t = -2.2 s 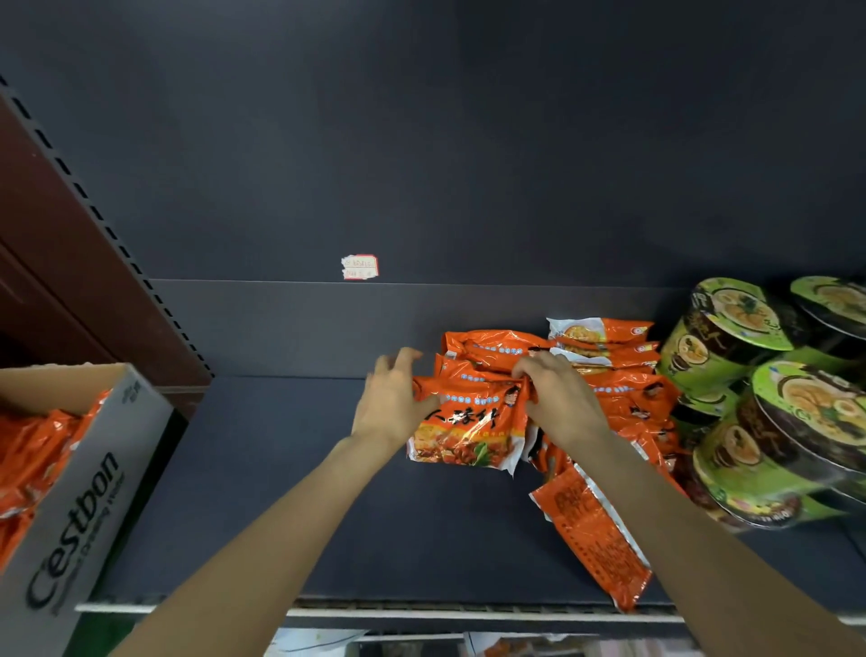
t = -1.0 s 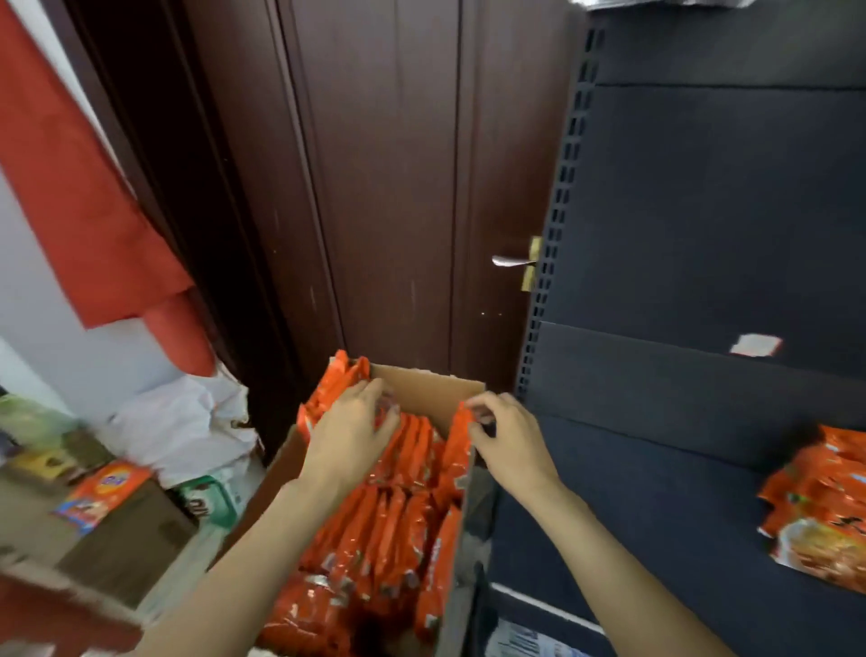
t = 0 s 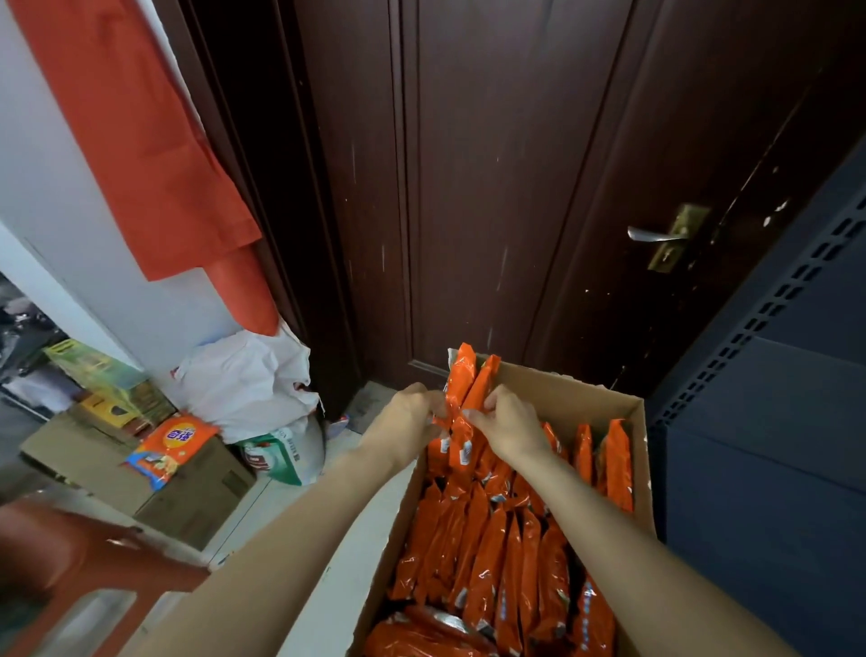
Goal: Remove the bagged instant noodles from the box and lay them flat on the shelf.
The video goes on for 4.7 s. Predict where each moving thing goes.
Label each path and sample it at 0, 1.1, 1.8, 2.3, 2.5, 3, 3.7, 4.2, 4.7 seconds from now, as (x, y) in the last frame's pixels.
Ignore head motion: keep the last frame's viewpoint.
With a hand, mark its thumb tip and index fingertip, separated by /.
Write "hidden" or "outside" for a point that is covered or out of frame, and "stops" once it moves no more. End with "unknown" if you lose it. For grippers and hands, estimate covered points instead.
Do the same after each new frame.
pair of orange instant noodle packets: (463, 406) outside outside outside outside outside outside outside outside
left hand: (441, 426)/(447, 416) outside outside outside outside outside outside outside outside/(841, 541)
right hand: (465, 405)/(476, 405) outside outside outside outside outside outside outside outside

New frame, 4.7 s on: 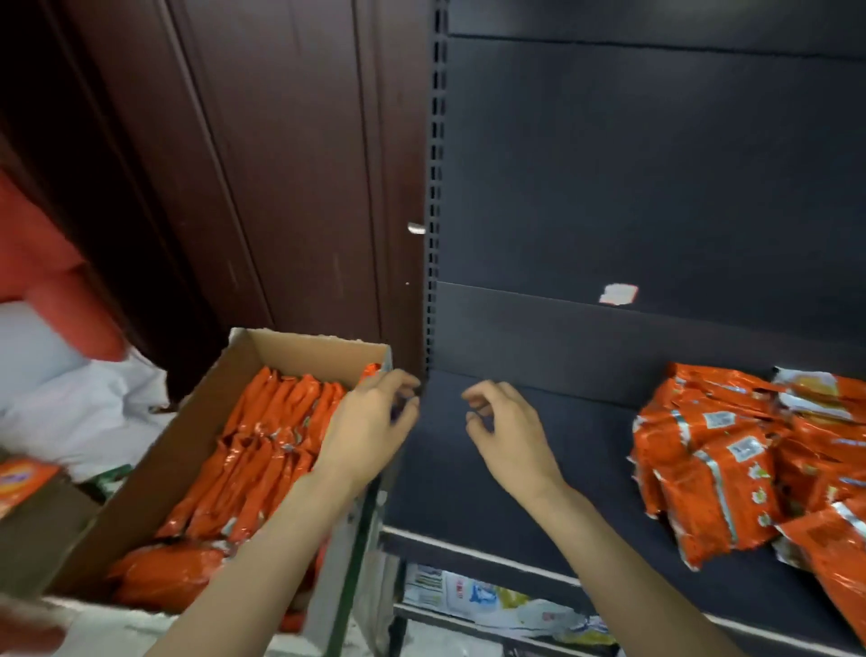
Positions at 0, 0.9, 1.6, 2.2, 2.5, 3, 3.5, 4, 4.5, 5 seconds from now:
orange instant noodle packet: hidden (242, 495) (264, 451) (304, 408) (296, 419) (281, 389) (269, 356) (412, 335) (528, 361) (543, 395)
orange instant noodle packet: hidden (349, 386) (349, 386) (349, 386) (349, 386) (345, 391) (335, 385) (489, 376) (601, 380) (602, 397)
left hand: (414, 400)/(418, 388) (156, 449)/(172, 407) (219, 463)/(232, 418) (254, 382)/(275, 344) (260, 376)/(263, 374) (241, 361)/(237, 368) (209, 321)/(209, 330) (361, 286)/(359, 294) (524, 313)/(521, 320) (539, 353)/(542, 359)
right hand: (470, 411)/(460, 396) (227, 469)/(253, 448) (257, 419)/(252, 422) (283, 386)/(280, 385) (304, 375)/(312, 371) (329, 397)/(334, 383) (353, 348)/(339, 340) (513, 345)/(492, 334) (631, 349)/(614, 348) (624, 358)/(608, 354)

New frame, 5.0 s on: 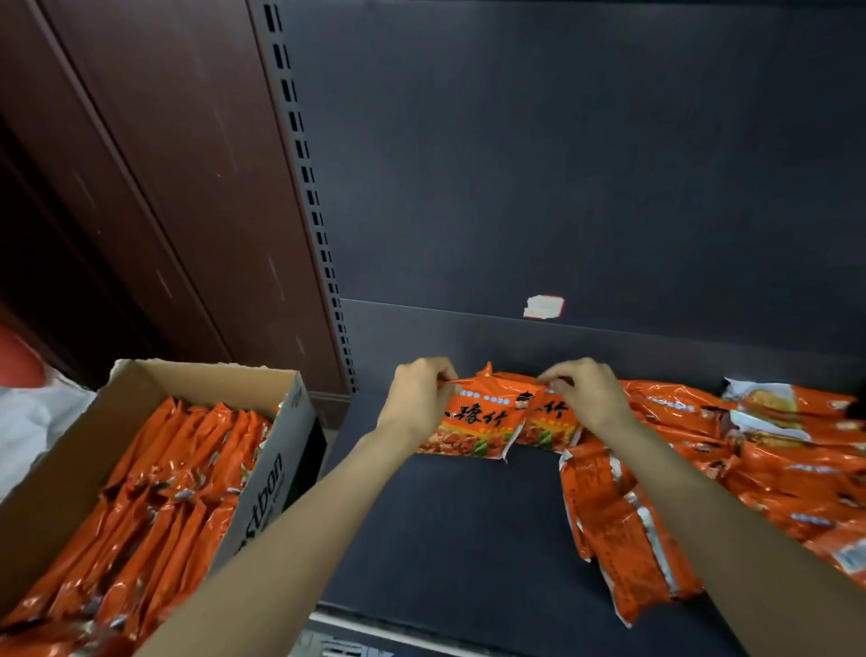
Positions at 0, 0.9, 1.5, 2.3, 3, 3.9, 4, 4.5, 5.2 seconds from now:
orange instant noodle packet: (476, 417) (520, 421) (566, 422) (566, 422) (566, 422) (566, 422) (566, 422) hidden hidden
orange instant noodle packet: (544, 415) (526, 380) (539, 394) (539, 394) (539, 394) hidden hidden hidden hidden
orange instant noodle packet: hidden hidden hidden (196, 442) (195, 441) (227, 351) (282, 360) (412, 433) (460, 440)
orange instant noodle packet: hidden hidden hidden (229, 439) (228, 442) (286, 347) (346, 356) (501, 408) (522, 432)
left hand: (452, 382)/(454, 390) (495, 384)/(488, 361) (167, 433)/(173, 420) (182, 463)/(189, 438) (172, 448)/(175, 446) (200, 340)/(197, 347) (260, 345)/(253, 353) (411, 377)/(412, 384) (455, 393)/(450, 401)
right hand: (555, 380)/(539, 375) (550, 391)/(536, 363) (271, 418)/(255, 403) (210, 461)/(227, 424) (224, 431)/(229, 417) (235, 327)/(237, 314) (305, 340)/(299, 325) (499, 390)/(489, 373) (490, 424)/(483, 380)

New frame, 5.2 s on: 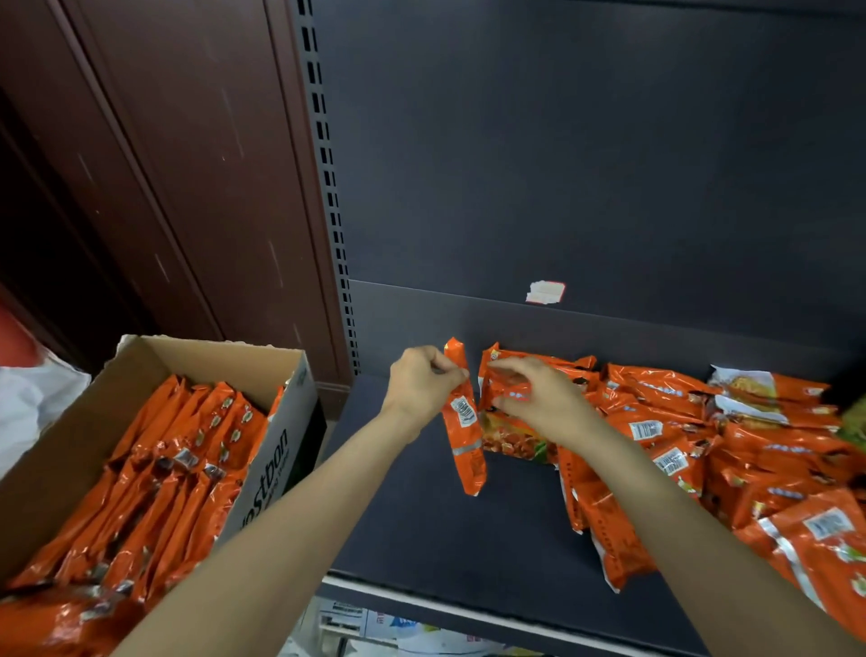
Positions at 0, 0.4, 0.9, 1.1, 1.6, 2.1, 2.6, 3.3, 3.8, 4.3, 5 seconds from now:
orange instant noodle packet: (463, 417) (486, 421) (509, 429) (506, 436) (519, 444) (519, 444) (519, 444) (519, 444) (519, 444) hidden hidden
orange instant noodle packet: (521, 413) (538, 387) (538, 387) (538, 387) (538, 387) (538, 387) (538, 387) (538, 387) hidden hidden hidden
bunch of orange instant noodle packets: hidden hidden hidden hidden hidden (186, 423) (211, 421) (170, 334) (402, 375) (496, 455) (483, 464)
left hand: (461, 370)/(457, 377) (468, 384)/(478, 371) (485, 402)/(480, 370) (487, 399)/(482, 368) (227, 395)/(234, 380) (163, 441)/(175, 422) (172, 429)/(181, 425) (148, 291)/(141, 301) (375, 315)/(371, 330) (473, 416)/(465, 386) (415, 414)/(410, 388)
right hand: (494, 400)/(487, 359) (508, 412)/(486, 365) (559, 415)/(532, 367) (522, 406)/(511, 367) (301, 392)/(285, 375) (189, 438)/(206, 413) (217, 432)/(227, 433) (135, 292)/(148, 285) (382, 395)/(405, 318) (498, 463)/(484, 401) (444, 434)/(444, 378)

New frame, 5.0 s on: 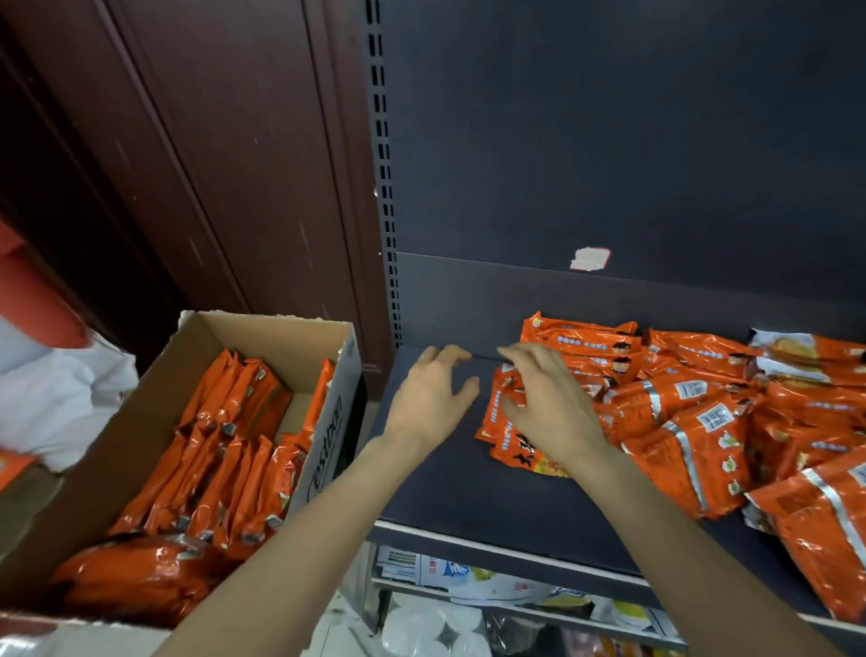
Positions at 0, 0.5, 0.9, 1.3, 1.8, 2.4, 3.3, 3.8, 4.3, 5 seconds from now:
orange instant noodle packet: hidden hidden (237, 386) (237, 386) (241, 386) (235, 378) (195, 360) (207, 365) (181, 335) (400, 350)
orange instant noodle packet: (318, 402) (318, 402) (318, 402) (318, 402) (318, 402) (318, 402) (318, 402) (315, 383) (276, 356) (497, 374)
left hand: (474, 374)/(466, 351) (187, 376)/(190, 355) (132, 398)/(145, 357) (136, 395)/(145, 354) (138, 395)/(148, 355) (143, 392)/(148, 355) (182, 347)/(180, 353) (192, 351)/(193, 355) (156, 309)/(160, 307) (388, 297)/(389, 297)
right hand: (501, 392)/(499, 340) (251, 389)/(255, 358) (192, 408)/(218, 381) (196, 411)/(229, 404) (223, 414)/(238, 409) (235, 386)/(238, 386) (248, 384)/(284, 364) (294, 409)/(303, 394) (288, 337)/(283, 321) (532, 361)/(517, 341)

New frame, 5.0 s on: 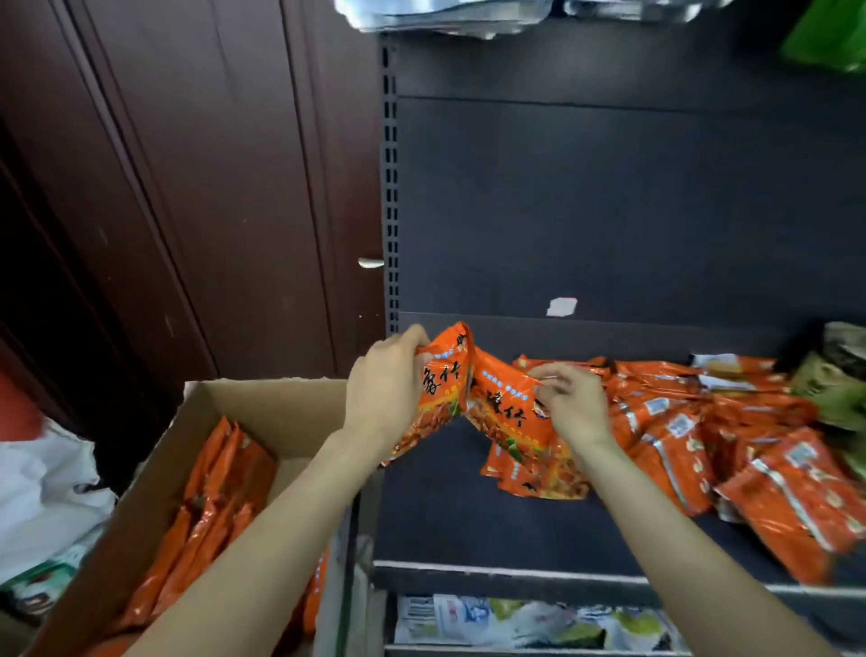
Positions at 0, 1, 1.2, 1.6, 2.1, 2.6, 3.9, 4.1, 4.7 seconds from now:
orange instant noodle packet: (432, 390) (558, 486) (564, 493) (549, 496) stops
orange instant noodle packet: (507, 406) (613, 480) (602, 465) hidden hidden hidden hidden hidden hidden
bunch of orange instant noodle packets: hidden hidden hidden hidden hidden (180, 559) (254, 462) (337, 460) (737, 546)
left hand: (424, 346)/(424, 345) (555, 459)/(554, 460) (570, 470)/(572, 462) (489, 454)/(488, 434) (216, 473)/(220, 454) (118, 520)/(131, 475) (243, 424)/(264, 391) (335, 407)/(335, 395) (713, 480)/(697, 449)
right hand: (538, 391)/(525, 374) (606, 460)/(586, 430) (589, 481)/(578, 442) (540, 467)/(529, 435) (293, 481)/(287, 456) (203, 531)/(223, 489) (252, 399)/(234, 404) (357, 383)/(358, 350) (747, 510)/(740, 489)

